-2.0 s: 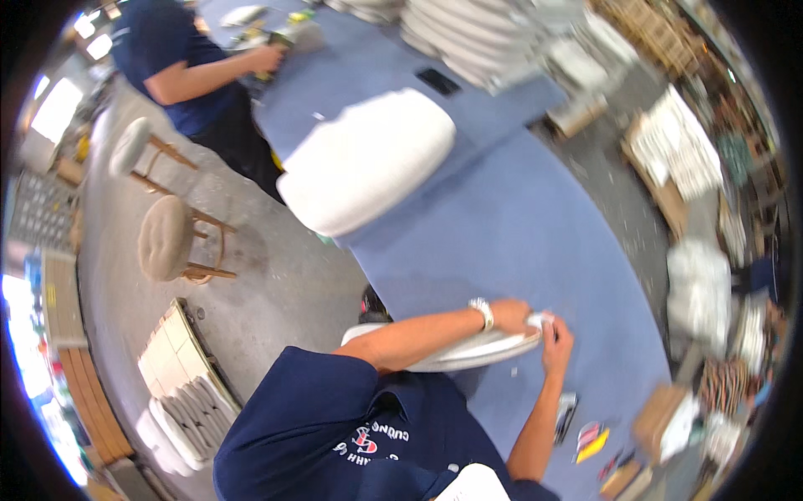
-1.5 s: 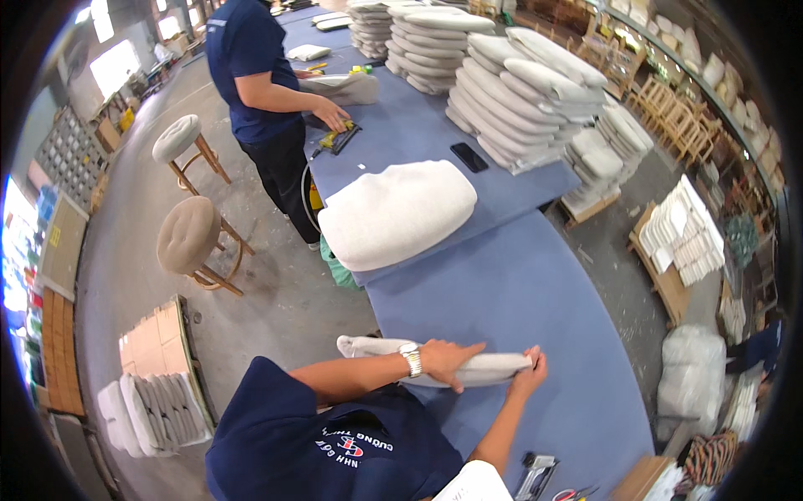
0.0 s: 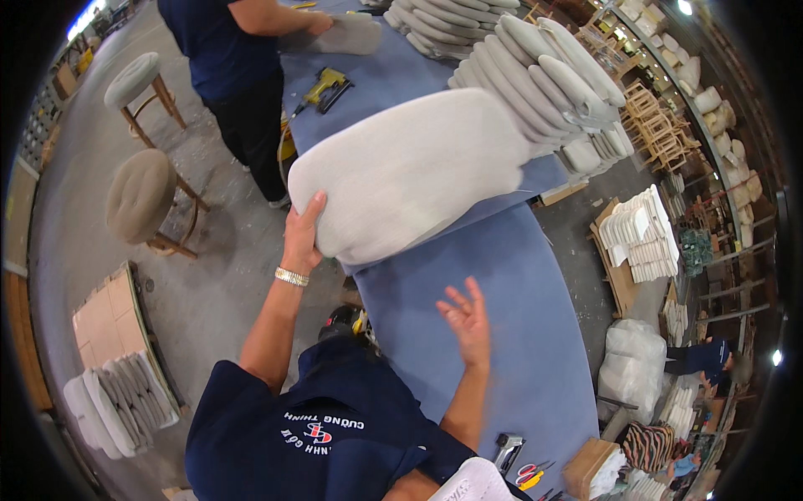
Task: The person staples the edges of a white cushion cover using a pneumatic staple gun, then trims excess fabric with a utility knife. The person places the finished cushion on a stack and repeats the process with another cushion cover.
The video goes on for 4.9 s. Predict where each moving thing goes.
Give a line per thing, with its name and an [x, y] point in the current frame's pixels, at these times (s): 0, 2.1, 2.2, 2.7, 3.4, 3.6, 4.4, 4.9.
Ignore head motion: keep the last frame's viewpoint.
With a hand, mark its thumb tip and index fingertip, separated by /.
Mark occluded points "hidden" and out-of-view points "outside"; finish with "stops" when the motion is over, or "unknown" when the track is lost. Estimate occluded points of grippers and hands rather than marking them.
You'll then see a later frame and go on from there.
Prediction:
white upholstered cushion: [408, 173] [391, 173] stops
white cushion with loose cover: [581, 60] [581, 60] [581, 60] [578, 59] [566, 47] [571, 50] [573, 90] [559, 226]
left hand: [322, 194]/[321, 187] [505, 208]/[503, 209] [504, 209]/[501, 210] [505, 202]/[501, 201] [502, 200]/[501, 202] [501, 205]/[500, 207] [499, 201]/[495, 203] [507, 285]/[508, 282]
right hand: [447, 312]/[469, 280] [629, 132]/[638, 151] [628, 130]/[627, 143] [621, 122]/[623, 132] [615, 107]/[615, 89] [620, 109]/[621, 99] unknown

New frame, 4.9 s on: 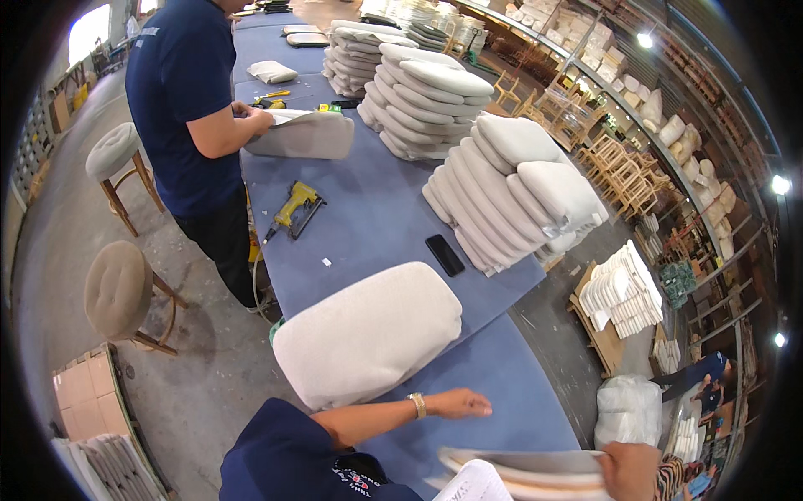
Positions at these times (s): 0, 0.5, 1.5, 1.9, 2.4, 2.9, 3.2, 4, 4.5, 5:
white cushion with loose cover: [527, 473] [478, 498] outside outside outside [505, 500] outside outside outside [464, 491]
left hand: [487, 413]/[489, 403] outside/[508, 479] outside outside/[585, 485] outside/[595, 490] outside/[581, 483] outside outside outside outside/[431, 481]
right hand: [603, 454]/[607, 451] [523, 490]/[525, 485] outside/[577, 500] [589, 479]/[579, 474] [590, 472]/[585, 463] [568, 479]/[570, 467] [556, 484]/[558, 472] outside outside/[521, 496] [506, 499]/[513, 480]

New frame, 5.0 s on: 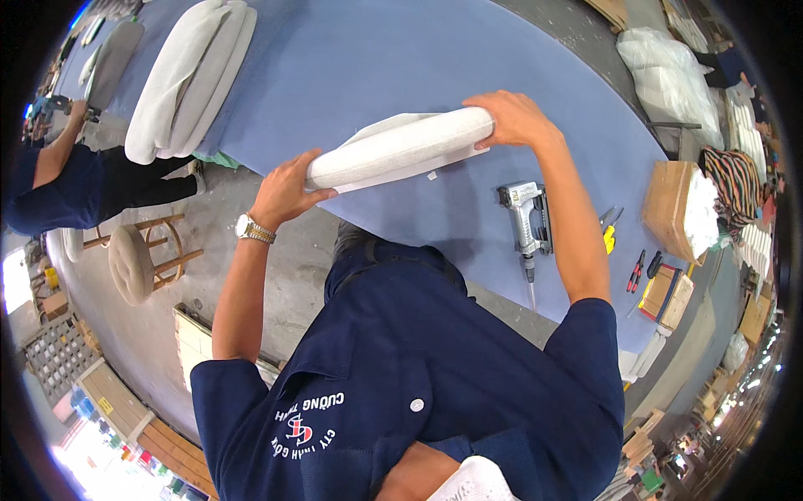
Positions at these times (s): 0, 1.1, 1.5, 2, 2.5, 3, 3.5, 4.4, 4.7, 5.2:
white cushion with loose cover: [399, 148] [399, 152] [387, 116] [379, 135] [429, 92] [450, 93] [469, 92] [371, 222] [394, 186] [471, 171]
left hand: [335, 193]/[322, 150] [337, 191]/[322, 152] [350, 131]/[307, 103] [333, 132]/[326, 92] [448, 56]/[379, 52] [490, 27]/outside [486, 99]/[456, 40] [373, 264]/[345, 192] [405, 226]/[370, 148] [420, 214]/[416, 159]
right hand: [480, 143]/[469, 107] [488, 139]/[479, 106] [486, 127]/[489, 90] [489, 82]/[459, 99] [506, 25]/[464, 41] outside outside/[521, 2] [463, 113]/[443, 101] [411, 167]/[459, 107] [455, 225]/[525, 166]

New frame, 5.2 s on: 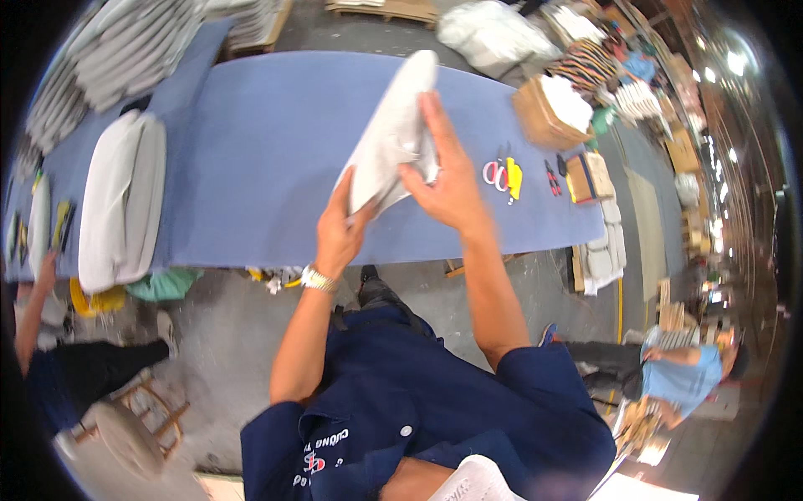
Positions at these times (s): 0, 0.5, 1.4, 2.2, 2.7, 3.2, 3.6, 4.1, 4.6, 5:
white cushion with loose cover: [391, 138] [399, 148] [401, 199] [414, 184] [369, 189] [374, 205] [369, 195] [372, 187] [413, 184] [393, 171]
left hand: [371, 202]/[346, 167] [347, 147]/[335, 166] [396, 135]/[388, 138] [404, 109]/[406, 118] [365, 88]/[368, 96] [367, 86]/[369, 92] [364, 88]/[366, 93] [363, 91]/[369, 94] [412, 103]/[414, 102] [386, 87]/[391, 91]
right hand: [404, 168]/[423, 97] [438, 133]/[434, 116] [414, 153]/[414, 132] [419, 116]/[420, 116] [369, 88]/[368, 89] [365, 85]/[364, 88] [364, 84]/[361, 89] [362, 80]/[361, 88] [412, 98]/[410, 104] [402, 98]/[400, 103]

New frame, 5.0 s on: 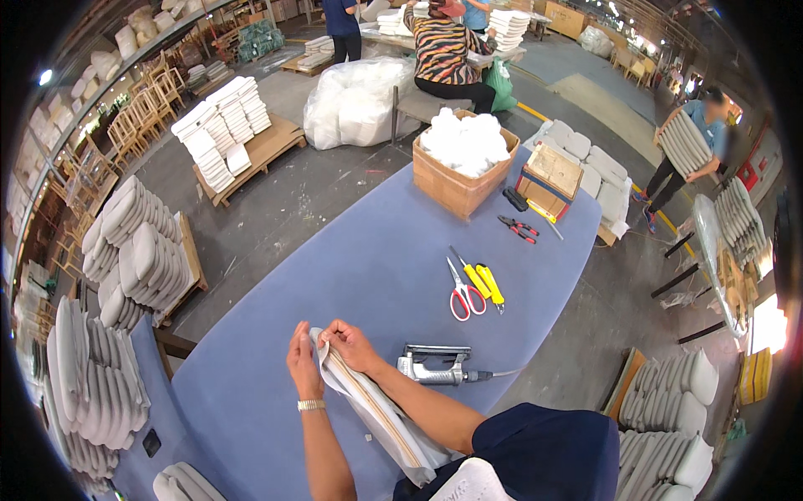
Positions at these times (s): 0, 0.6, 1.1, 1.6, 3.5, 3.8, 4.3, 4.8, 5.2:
white cushion with loose cover: [376, 407] [386, 406] [393, 396] [385, 393] [400, 391] [397, 388] [396, 387] [403, 388] [408, 389]
silver pneumatic staple gun: [434, 366] [434, 366] [437, 361] [436, 360] [350, 319] stops
left hand: [302, 337]/[310, 327] [321, 329]/[324, 317] [324, 330]/[317, 313] [318, 329]/[311, 312] [351, 334]/[326, 318] [354, 333]/[327, 315] [351, 332]/[333, 312] [339, 294]/[357, 315] [346, 292]/[358, 315]
right hand: [324, 332]/[326, 338] [334, 331]/[335, 337] [436, 392]/[430, 374] [422, 373]/[419, 350] [378, 324]/[343, 305] [380, 324]/[340, 307] [390, 322]/[339, 309] [384, 326]/[340, 309] [377, 326]/[337, 308]

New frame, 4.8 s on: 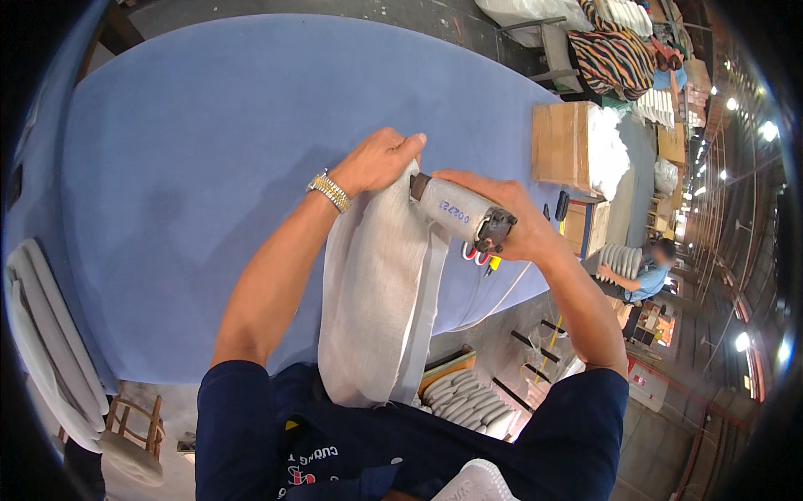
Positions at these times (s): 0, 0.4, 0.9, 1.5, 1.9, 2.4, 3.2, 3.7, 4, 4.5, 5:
white cushion with loose cover: [379, 288] [379, 290] [381, 291] [380, 291] [372, 289] [376, 293] [302, 293] [345, 312] stops
silver pneumatic staple gun: [460, 213] [465, 214] [463, 215] [460, 208] [455, 220] [426, 265] [404, 259] [440, 354] [491, 368] [490, 417] [530, 406]
left hand: [425, 140]/[406, 172] [431, 143]/[404, 171] [435, 144]/[406, 177] [433, 139]/[409, 171] [397, 122]/[389, 148] [402, 205]/[345, 142] [244, 262]/[219, 231] [406, 352]/[407, 327] [474, 365]/[481, 345] [489, 398]/[480, 386] [532, 322]/[529, 312]
right hand: [464, 244]/[438, 176] [462, 240]/[441, 175] [459, 247]/[441, 175] [454, 237]/[440, 173] [448, 238]/[455, 185] [394, 266]/[421, 240] [389, 267]/[413, 236] [430, 360]/[443, 343] [494, 380]/[504, 365] [496, 422]/[501, 416] [532, 420]/[538, 410]

